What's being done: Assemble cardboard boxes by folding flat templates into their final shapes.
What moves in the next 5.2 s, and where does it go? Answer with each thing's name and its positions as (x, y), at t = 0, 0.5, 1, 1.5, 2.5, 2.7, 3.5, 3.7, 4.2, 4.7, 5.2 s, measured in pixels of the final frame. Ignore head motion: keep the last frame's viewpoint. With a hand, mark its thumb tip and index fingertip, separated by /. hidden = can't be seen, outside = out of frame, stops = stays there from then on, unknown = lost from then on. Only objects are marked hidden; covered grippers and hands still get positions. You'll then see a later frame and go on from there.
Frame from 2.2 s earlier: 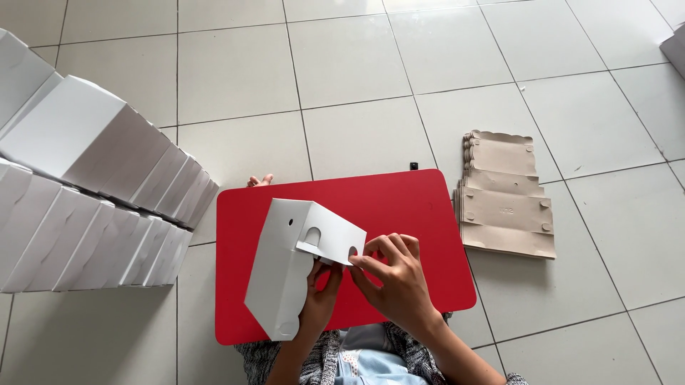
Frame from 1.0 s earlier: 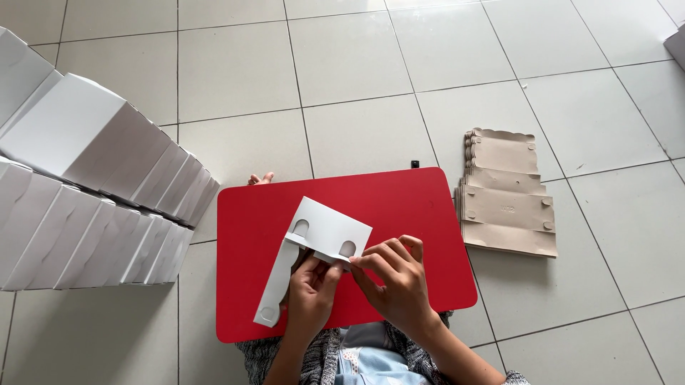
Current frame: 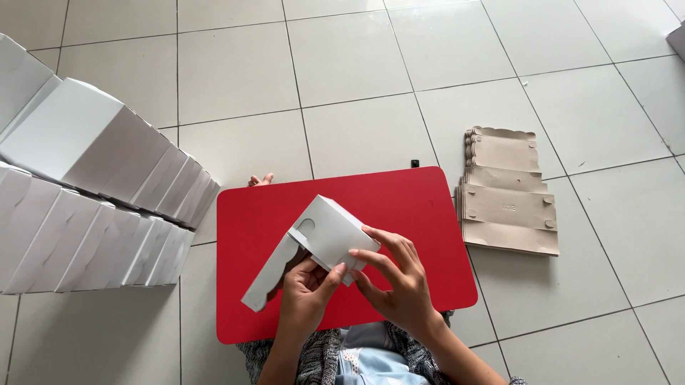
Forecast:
white cardboard box with scalloped lid: (324, 237) (326, 241) (351, 247) (365, 274) (352, 283) (348, 285) (359, 275) (339, 271) (343, 256) (333, 248) (324, 243)
left hand: (344, 268)/(346, 253) (339, 267)/(335, 243) (237, 282)/(257, 259) (343, 273)/(327, 221) (316, 276)/(315, 219) (293, 279)/(311, 293) (341, 266)/(330, 221) (318, 249)/(323, 215) (324, 257)/(307, 215) (321, 254)/(304, 213) (344, 286)/(337, 223)
right hand: (353, 269)/(354, 253) (338, 293)/(352, 247) (396, 227)/(397, 215) (364, 255)/(375, 218) (368, 260)/(362, 236) (385, 247)/(376, 227) (365, 258)/(374, 215) (353, 341)/(339, 268) (347, 308)/(340, 265) (353, 315)/(335, 253) (356, 267)/(371, 216)

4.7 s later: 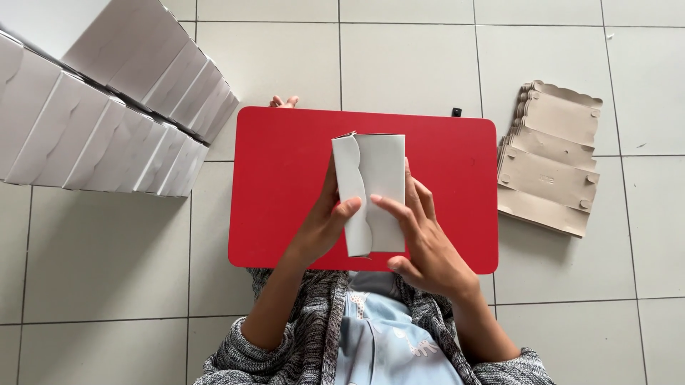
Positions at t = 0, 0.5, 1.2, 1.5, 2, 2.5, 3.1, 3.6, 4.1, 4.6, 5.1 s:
white cardboard box with scalloped lid: (370, 192) (358, 185) (343, 195) (335, 174) (260, 68) outside outside outside stops
left hand: (358, 198)/(342, 147) (372, 234)/(379, 165) (361, 231)/(364, 177) (319, 228)/(297, 174) (209, 145)/(195, 131) (141, 36)/outside (157, 33)/(26, 14) (272, 100)/(193, 37) (448, 181)/(435, 132) (517, 191)/(523, 172) (511, 199)/(522, 190)
right hand: (386, 270)/(372, 199) (389, 217)/(413, 164) (379, 196)/(373, 178) (361, 177)/(359, 164) (296, 66)/(301, 53) outside outside outside (561, 143)/(604, 137) (526, 223)/(537, 204) (516, 217)/(530, 199)

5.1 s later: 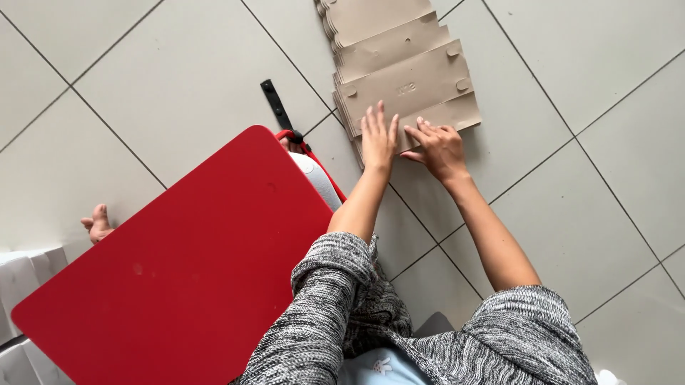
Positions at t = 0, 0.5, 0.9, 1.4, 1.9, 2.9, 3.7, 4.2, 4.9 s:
brown and white cardboard box template: (398, 62) (398, 62) (394, 65) (395, 67) (426, 21) outside (96, 373) outside (126, 382)
left hand: (390, 134)/(395, 115) (380, 137)/(387, 124) (385, 138)/(382, 135) (405, 141)/(404, 137) (384, 183)/(389, 167) outside (246, 375)/(177, 348) (181, 372)/(158, 364) (162, 323)/(115, 314)
right hand: (403, 154)/(404, 127) (403, 159)/(402, 129) (401, 154)/(398, 133) (409, 140)/(406, 137) (495, 58)/(489, 57) outside (271, 365)/(227, 322) (225, 330)/(227, 307) (169, 300)/(124, 282)

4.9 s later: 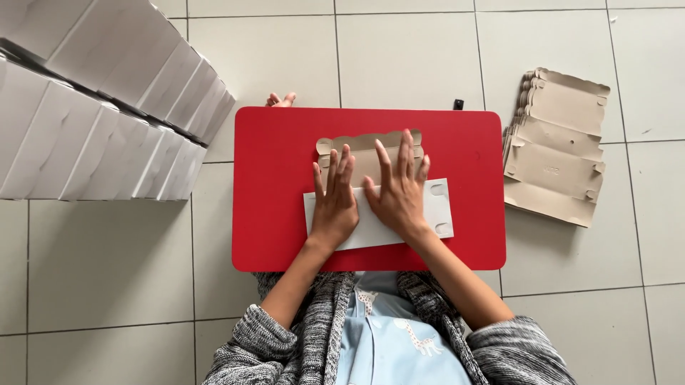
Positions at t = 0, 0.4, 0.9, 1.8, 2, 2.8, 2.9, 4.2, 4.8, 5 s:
brown and white cardboard box template: (375, 195) (376, 198) (380, 196) (391, 178) (380, 187) (354, 190) (353, 190) (357, 179) (400, 215) (399, 218)
left hand: (346, 190)/(353, 156) (356, 187)/(360, 153) (373, 186)/(377, 153) (364, 162)/(368, 158) (422, 209)/(407, 182) (392, 207)/(385, 206) (393, 206)/(386, 206) (409, 236)/(411, 214) (352, 274)/(358, 285) (330, 290)/(353, 276)
right hand: (370, 177)/(378, 140) (360, 177)/(365, 153) (389, 178)/(389, 151) (454, 169)/(460, 160) (445, 183)/(452, 175) (417, 209)/(423, 213) (415, 213)/(419, 219) (411, 221)/(417, 225) (473, 171)/(477, 130) (469, 172)/(462, 171)

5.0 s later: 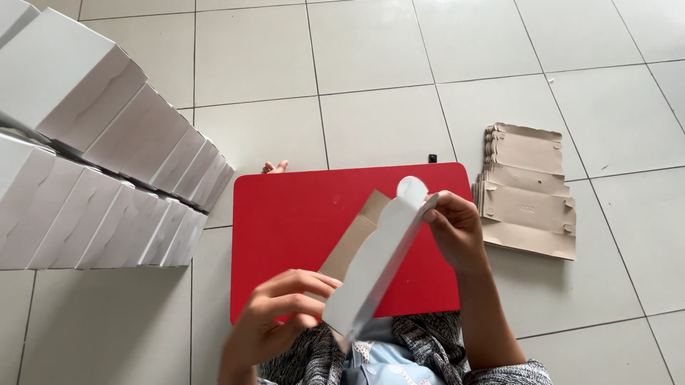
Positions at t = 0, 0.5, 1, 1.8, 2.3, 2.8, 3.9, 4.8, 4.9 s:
brown and white cardboard box template: (369, 257) (357, 263) (352, 259) (343, 247) (345, 228) (348, 207) (337, 211) (323, 214) (321, 211)
left hand: (308, 318)/(330, 308) (358, 285)/(355, 255) (364, 284)/(366, 242) (359, 287)/(365, 248) (344, 288)/(377, 268) (349, 261)/(350, 237) (364, 254)/(364, 239) (354, 257)/(351, 256) (350, 257)/(348, 252)
right hand: (427, 214)/(423, 214) (380, 258)/(377, 254) (374, 249)/(373, 247) (370, 255)/(363, 250) (385, 277)/(391, 253) (384, 251)/(382, 238) (400, 232)/(398, 222) (394, 257)/(397, 258) (388, 259)/(391, 259)

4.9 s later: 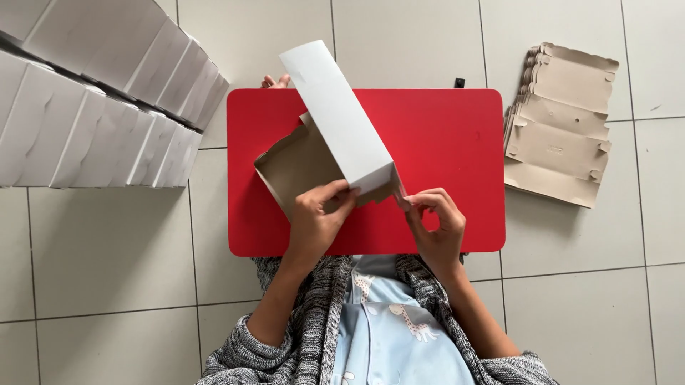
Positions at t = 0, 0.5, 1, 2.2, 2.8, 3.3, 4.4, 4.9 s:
brown and white cardboard box template: (330, 139) (331, 141) (336, 144) (305, 154) (298, 157) (309, 157) (373, 164) (374, 164)
left hand: (360, 195)/(358, 189) (363, 198)/(364, 195) (368, 199)/(373, 195) (348, 196)/(356, 188) (345, 190)/(352, 191) (358, 203)/(362, 194) (411, 222)/(412, 210) (385, 177)/(388, 190)
right hand: (403, 200)/(406, 200) (378, 203)/(381, 209) (379, 201)/(382, 208) (373, 200)/(371, 195) (365, 191)/(362, 189) (361, 199)/(369, 195) (434, 199)/(439, 148) (423, 164)/(425, 141)

